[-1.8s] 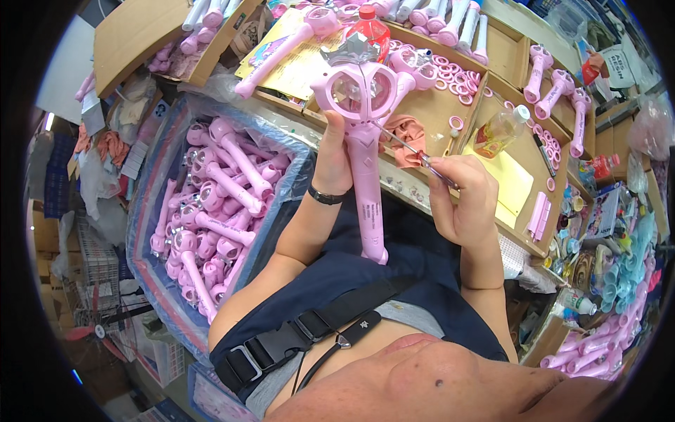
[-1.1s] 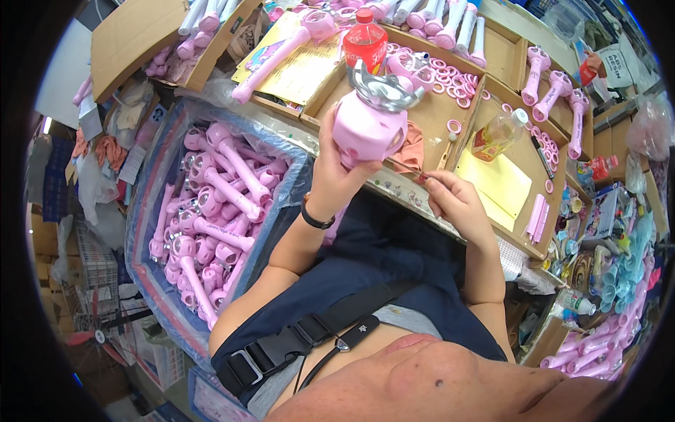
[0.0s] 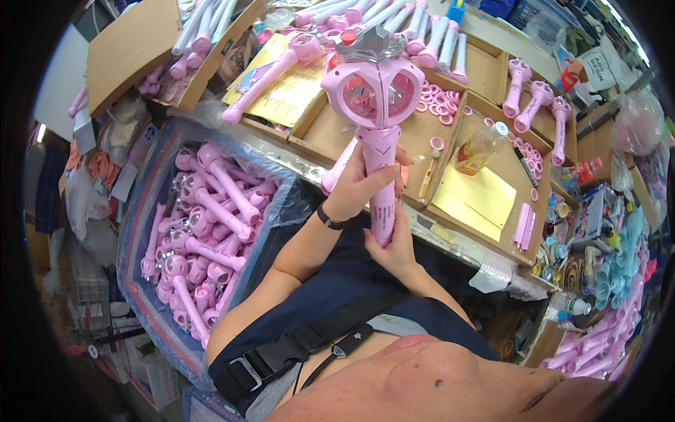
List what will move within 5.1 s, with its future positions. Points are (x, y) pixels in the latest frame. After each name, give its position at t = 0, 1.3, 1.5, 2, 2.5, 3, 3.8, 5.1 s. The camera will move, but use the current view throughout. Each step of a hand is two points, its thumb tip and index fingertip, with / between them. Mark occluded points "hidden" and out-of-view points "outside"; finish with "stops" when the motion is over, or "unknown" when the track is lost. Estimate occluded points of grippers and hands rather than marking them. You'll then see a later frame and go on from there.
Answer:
pink toy wand with silver crown: (380, 148) (366, 163) (378, 179) (377, 182) (391, 170) (398, 177) (407, 183) (355, 153)
left hand: (392, 163)/(397, 147) (310, 129)/(382, 130) (336, 127)/(404, 145) (338, 131)/(400, 143) (393, 156)/(386, 125) (412, 192)/(410, 157) (396, 175)/(417, 168) (298, 93)/(340, 94)
right hand: (364, 233)/(387, 201) (383, 235)/(404, 198) (413, 157)/(434, 120) (398, 149)/(410, 108) (373, 237)/(393, 200) (379, 247)/(387, 211) (404, 258)/(383, 226) (428, 239)/(409, 223)

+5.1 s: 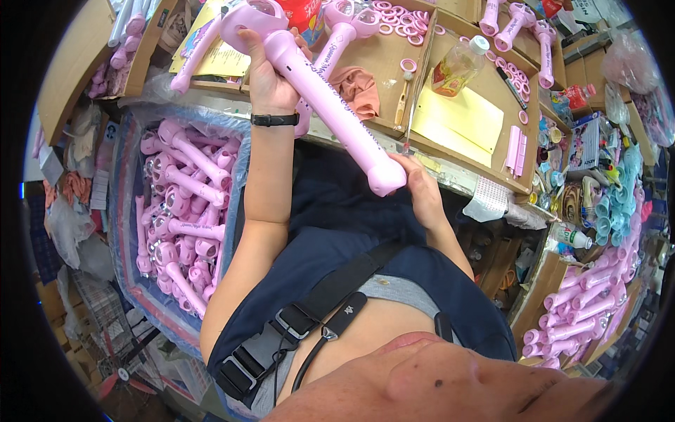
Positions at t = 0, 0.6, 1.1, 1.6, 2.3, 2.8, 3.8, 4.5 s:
pink toy wand with silver crown: (311, 87) (316, 86) (317, 81) (351, 114) (379, 112) stops
small screwdriver: (406, 143) (406, 143) (406, 143) (462, 120) stops
small trimming blade: (426, 162) (426, 162) (426, 162) (426, 162) (396, 197) (387, 204) (388, 197) (388, 196)
left hand: (236, 38)/(286, 28) (262, 38)/(290, 37) (278, 56)/(300, 35) (348, 104)/(367, 106) (361, 133)/(383, 152) stops
right hand: (410, 171)/(387, 156) (384, 182)/(389, 149) (377, 182)/(376, 157) (465, 143)/(468, 141) (402, 207)/(403, 200) (389, 212)/(392, 209) (388, 206)/(393, 206) (391, 206)/(394, 205)

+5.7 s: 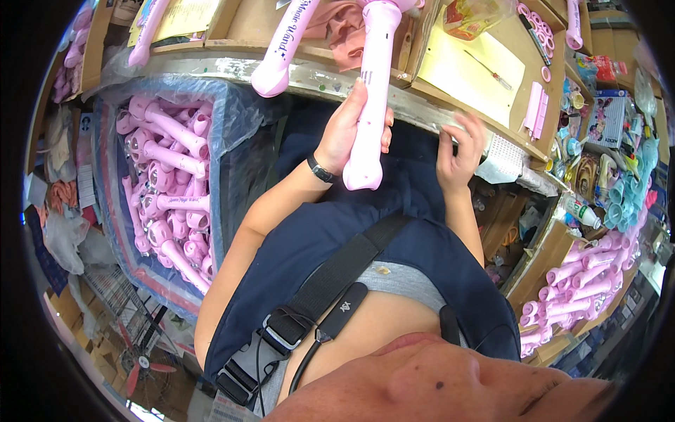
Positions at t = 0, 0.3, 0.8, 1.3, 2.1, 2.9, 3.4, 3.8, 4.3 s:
pink toy wand with silver crown: (378, 55) (380, 60) (381, 64) (379, 65) (377, 65) (375, 49) (282, 26) (192, 50) (177, 80)
orange cloth: (342, 32) (342, 32) (342, 32) (342, 32) (342, 32) (342, 32) (342, 32) (342, 14) (375, 12)
left hand: (353, 83)/(387, 101) (375, 90)/(391, 102) (381, 92)/(393, 98) (375, 93)/(390, 97) (362, 89)/(391, 108) (358, 87)/(381, 98) (310, 100)/(314, 80) (238, 106)/(231, 82) (222, 136)/(219, 114)
right hand: (439, 132)/(442, 127) (422, 175)/(426, 169) (420, 178)/(424, 174) (416, 176)/(419, 172) (408, 177)/(408, 171) (371, 196)/(359, 181) (401, 67)/(404, 62) outside outside

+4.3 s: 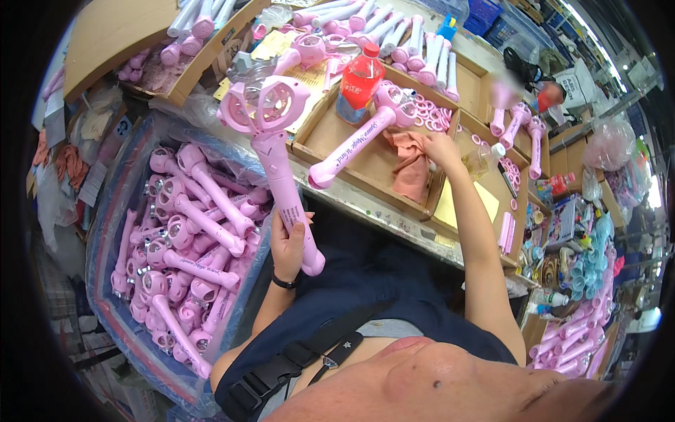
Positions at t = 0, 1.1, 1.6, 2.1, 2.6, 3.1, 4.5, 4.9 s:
pink toy wand with silver crown: (274, 160) (251, 173) (246, 178) (250, 174) (255, 153) (333, 144) (382, 156) (397, 212)
orange cloth: (411, 164) (423, 89) (408, 123) (400, 116) (330, 200) (371, 243) (436, 175) (436, 175)
plastic bottle with red label: (360, 84) (358, 84) (402, 79) (370, 83) (351, 91) stops
left hand: (300, 222)/(294, 205) (280, 230)/(274, 212) (274, 232)/(268, 216) (271, 226)/(280, 216) (251, 184)/(289, 187) (311, 176)/(353, 186) (379, 226)/(356, 190) (397, 218)/(379, 168)
right hand: (423, 135)/(428, 142) (377, 47)/(378, 45) (449, 85)/(441, 80) (418, 49)/(420, 44) (361, 191)/(347, 165) (359, 279)/(364, 266) (381, 208)/(388, 179) (385, 236)/(384, 216)

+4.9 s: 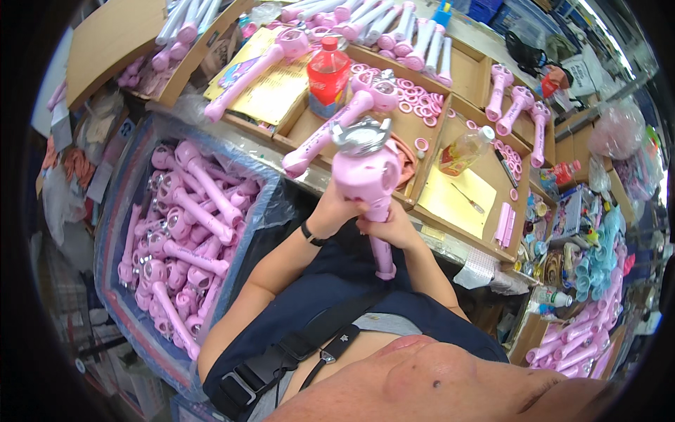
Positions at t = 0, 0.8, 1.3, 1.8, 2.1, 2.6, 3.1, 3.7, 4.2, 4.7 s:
pink toy wand with silver crown: (373, 200) (373, 194) (363, 185) (356, 204) (345, 206) (335, 205) (338, 206) (346, 212) (357, 220) (365, 211)
orange cloth: (405, 160) (405, 160) (405, 160) (405, 160) (405, 160) (389, 163) (406, 164) (376, 184) (403, 202) (405, 200)
left hand: (367, 206)/(355, 156) (389, 198)/(334, 139) (380, 171)/(364, 125) (372, 171)/(376, 151) (361, 170)/(365, 158) (338, 169)/(349, 167) (351, 172)/(353, 162) (369, 192)/(355, 162) (362, 192)/(375, 190) (380, 220)/(346, 164)
right hand: (362, 225)/(362, 205) (352, 253)/(354, 234) (343, 261)/(345, 239) (364, 247)/(364, 235) (371, 240)/(371, 230) (383, 131)/(392, 127) (424, 134)/(418, 132) (378, 159)/(379, 154) (407, 169)/(402, 164) (414, 184)/(410, 175)

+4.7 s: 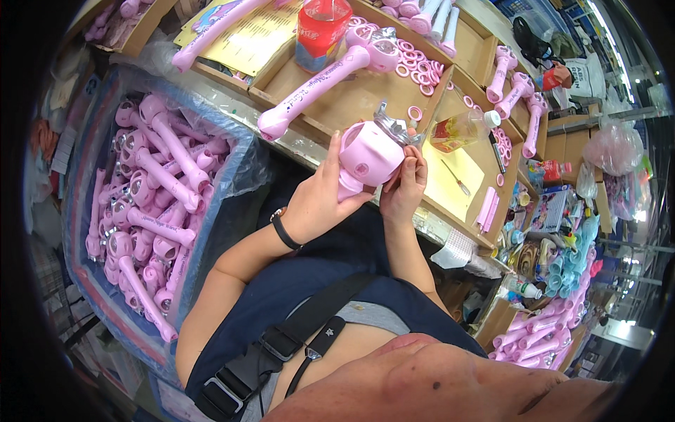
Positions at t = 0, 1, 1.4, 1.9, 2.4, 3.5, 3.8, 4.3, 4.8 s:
pink toy wand with silver crown: (350, 185) (321, 132) (360, 113) (372, 119) (569, 194) (537, 98) (536, 104) stops
orange cloth: (397, 177) (374, 129) stops
left hand: (366, 196)/(334, 130) (291, 121)/(317, 87) (380, 152)/(384, 122) (378, 98)/(383, 72) (389, 151)/(405, 132) (375, 190)/(384, 170) (392, 199)/(409, 180) (379, 244)/(398, 222) (337, 258)/(346, 240)
right hand: (407, 159)/(404, 148) (311, 221)/(321, 178) (336, 212)/(350, 195) (343, 226)/(349, 209) (489, 217)/(495, 212) (524, 111)/(528, 121) (541, 122)/(544, 120) (379, 256)/(390, 220) (255, 296)/(235, 262)

